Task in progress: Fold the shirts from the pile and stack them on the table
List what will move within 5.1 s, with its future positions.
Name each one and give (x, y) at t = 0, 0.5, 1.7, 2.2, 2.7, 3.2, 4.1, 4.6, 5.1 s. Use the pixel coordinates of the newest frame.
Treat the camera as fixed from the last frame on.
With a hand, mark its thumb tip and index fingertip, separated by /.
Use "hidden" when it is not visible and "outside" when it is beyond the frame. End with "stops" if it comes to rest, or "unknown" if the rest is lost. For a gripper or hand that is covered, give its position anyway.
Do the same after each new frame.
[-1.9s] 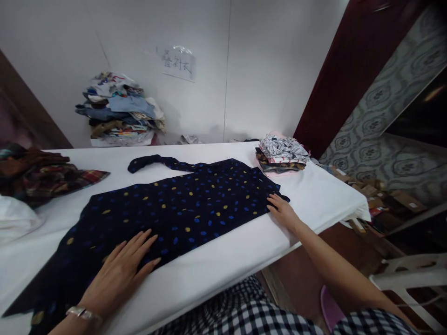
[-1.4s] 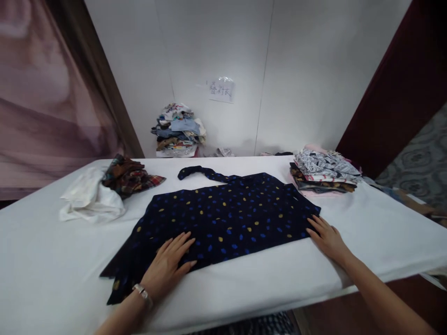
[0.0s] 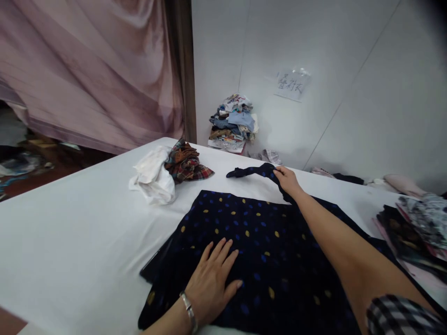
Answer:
navy shirt with blue and yellow spots: (265, 256) (283, 283) (372, 323) outside outside hidden (362, 321) outside outside
left hand: (238, 283)/(241, 252) (238, 272)/(239, 249) (275, 207)/(277, 198) (267, 301)/(282, 278) outside outside (233, 198)/(236, 198) (224, 237)/(231, 238) (209, 235)/(206, 238)
right hand: (275, 172)/(272, 173) (316, 297)/(313, 306) (331, 292)/(322, 280) (334, 274)/(327, 271) outside/(315, 321) outside/(342, 329) outside outside outside

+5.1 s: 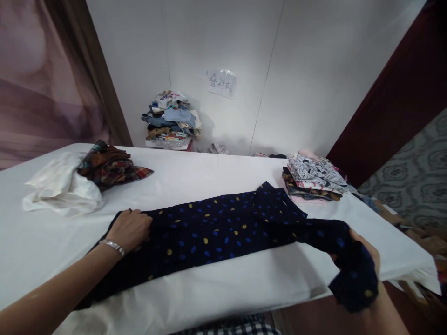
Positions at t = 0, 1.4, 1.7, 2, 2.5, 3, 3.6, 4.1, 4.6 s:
navy shirt with blue and yellow spots: (203, 234) (207, 235) (207, 234) (208, 232) (207, 232) (203, 232) (213, 232) (215, 232) (206, 231)
right hand: (350, 234)/(344, 230) (276, 188)/(279, 190) (276, 188)/(277, 186) (276, 196)/(278, 188) (275, 195)/(274, 188) (264, 197)/(266, 191) (246, 217)/(241, 206) (244, 227)/(239, 215) (273, 220)/(271, 211)

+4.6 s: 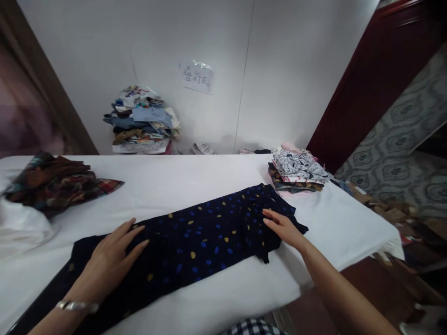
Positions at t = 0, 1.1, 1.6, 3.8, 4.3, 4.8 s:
navy shirt with blue and yellow spots: (192, 244) (182, 248) (195, 241) (189, 244) (185, 247) (200, 242)
left hand: (145, 242)/(148, 227) (240, 237)/(241, 229) (189, 242)/(196, 230) unknown
right hand: (263, 221)/(260, 211) (268, 230)/(261, 225) (257, 238)/(251, 228) (259, 205)/(252, 203) (255, 200)/(249, 198) (260, 205)/(256, 203)

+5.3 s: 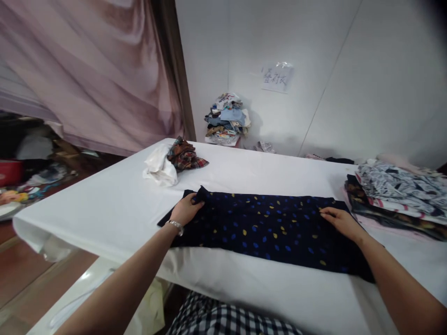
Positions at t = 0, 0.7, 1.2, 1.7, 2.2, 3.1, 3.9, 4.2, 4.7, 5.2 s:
navy shirt with blue and yellow spots: (258, 226) (250, 227) (241, 223) (250, 223) (250, 222) (265, 227) (278, 226) (283, 232) (284, 234) (308, 234)
left hand: (203, 203)/(199, 198) (195, 194)/(193, 200) unknown
right hand: (320, 215)/(319, 215) (314, 199)/(316, 203) (309, 200)/(313, 203) (335, 195)/(336, 195) (332, 199)/(335, 199) (266, 209)/(264, 197) (257, 221)/(257, 208) (240, 231)/(239, 214) (237, 235)/(237, 219) (270, 203)/(263, 196)

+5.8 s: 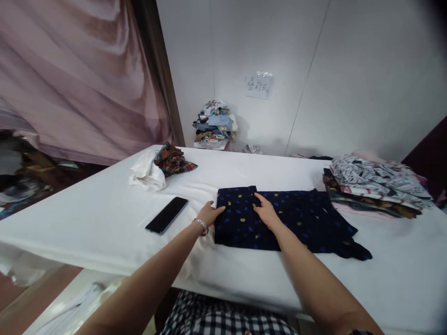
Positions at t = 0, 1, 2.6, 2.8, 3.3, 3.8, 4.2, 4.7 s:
navy shirt with blue and yellow spots: (283, 221) (269, 221) (245, 221) (250, 221) (271, 223) (269, 225) (268, 229) (269, 223)
left hand: (224, 207)/(214, 202) (222, 213)/(219, 203) (194, 209)/(191, 199) (220, 198)/(214, 184) (255, 224)/(255, 212) (258, 202)/(258, 195) (287, 199)/(285, 198) (293, 232)/(294, 235)
right hand: (254, 208)/(255, 192) (256, 186)/(256, 188) (208, 219)/(212, 205) (231, 201)/(228, 195) (271, 219)/(274, 203) (301, 257)/(300, 247) (343, 263)/(345, 258) (321, 245)/(324, 231)

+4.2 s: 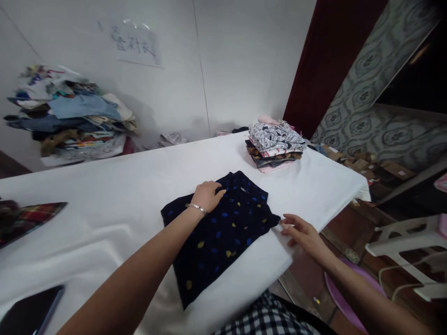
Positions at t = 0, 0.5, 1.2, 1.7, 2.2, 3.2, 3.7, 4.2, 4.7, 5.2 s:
navy shirt with blue and yellow spots: (220, 231) (219, 224) (214, 217) (222, 228) (222, 230) (217, 227) (218, 229) (220, 231) stops
left hand: (226, 191)/(224, 190) (242, 222)/(244, 223) (241, 225)/(245, 223) (235, 194)/(232, 186) (224, 192)/(226, 195) (207, 197)/(202, 191) (208, 197)/(203, 191) (218, 196)/(214, 188) (217, 191)/(213, 193) (217, 190)/(214, 193)
right hand: (283, 224)/(282, 216) (266, 218)/(264, 203) (263, 225)/(254, 219) (248, 190)/(243, 181) (241, 179)/(236, 175) (259, 225)/(251, 207) (258, 235)/(251, 224) (246, 234)/(242, 242) (260, 232)/(257, 237) (256, 230)/(255, 238)

